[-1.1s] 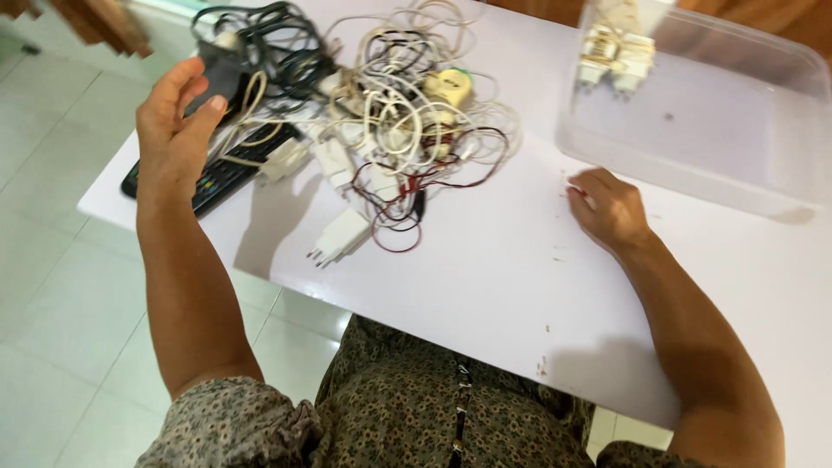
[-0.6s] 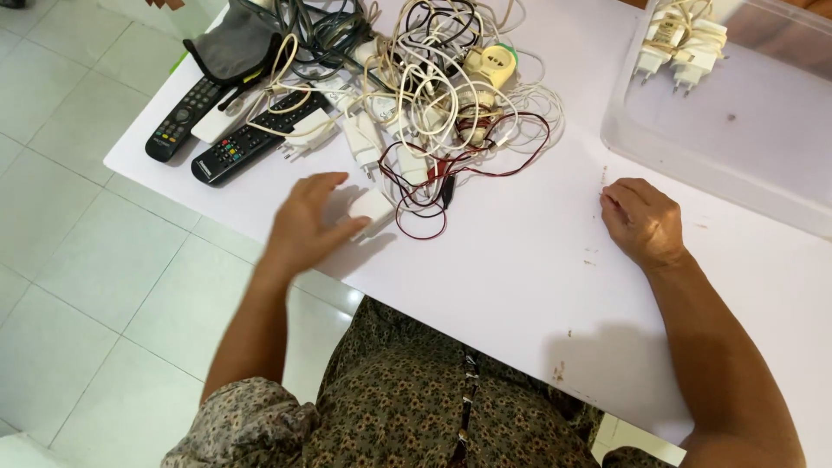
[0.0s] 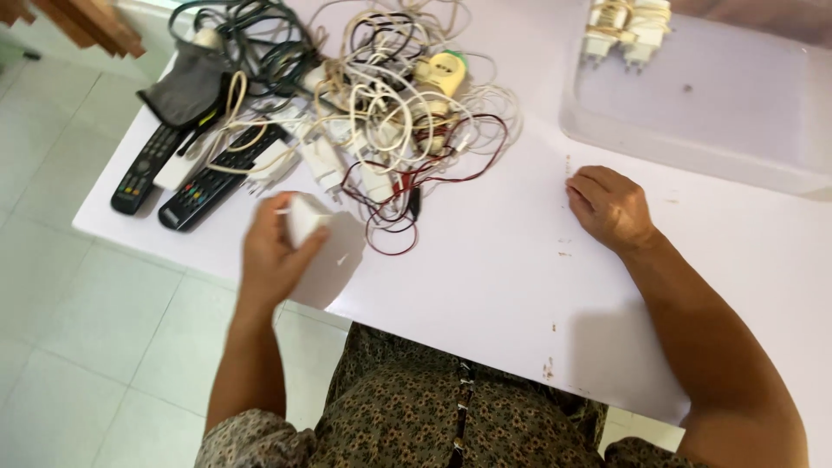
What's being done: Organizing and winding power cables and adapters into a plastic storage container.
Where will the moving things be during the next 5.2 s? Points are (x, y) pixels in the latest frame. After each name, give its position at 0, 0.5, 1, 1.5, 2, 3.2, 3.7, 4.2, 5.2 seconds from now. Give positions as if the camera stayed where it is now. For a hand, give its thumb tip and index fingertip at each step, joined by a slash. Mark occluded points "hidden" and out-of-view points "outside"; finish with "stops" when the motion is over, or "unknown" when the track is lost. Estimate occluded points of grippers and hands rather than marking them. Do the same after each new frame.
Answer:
white USB wall charger: (307, 218) (286, 61) outside outside outside (364, 68) outside outside outside
thick looped white USB cable: (382, 121) (382, 121) (382, 121) (382, 121) (382, 121) (416, 109) (398, 29) (406, 17) (410, 66)
thin white USB cable: (494, 113) (494, 113) (494, 113) (494, 113) (494, 113) (513, 54) (536, 33) (546, 29) (551, 13)
left hand: (326, 233)/(304, 199) (327, 84)/(290, 26) outside outside outside (386, 105)/(361, 51) outside outside outside
right hand: (570, 185)/(572, 183) (568, 188)/(571, 186) (567, 188)/(570, 186) (566, 173)/(568, 168) (487, 108)/(493, 90) (543, 66)/(544, 69) (585, 65)/(585, 71) (597, 62)/(593, 69) (583, 66)/(584, 25)

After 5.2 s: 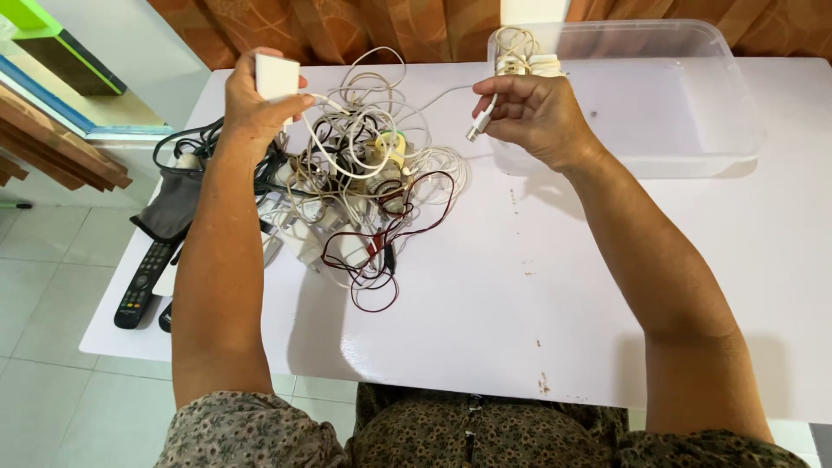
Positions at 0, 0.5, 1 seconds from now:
white USB wall charger: (276, 78) (301, 100) (286, 93)
left hand: (308, 98)/(280, 55) (331, 126)/(315, 87) (313, 115)/(294, 81)
right hand: (486, 123)/(476, 94) (491, 106)/(483, 94) (503, 82)/(493, 73)

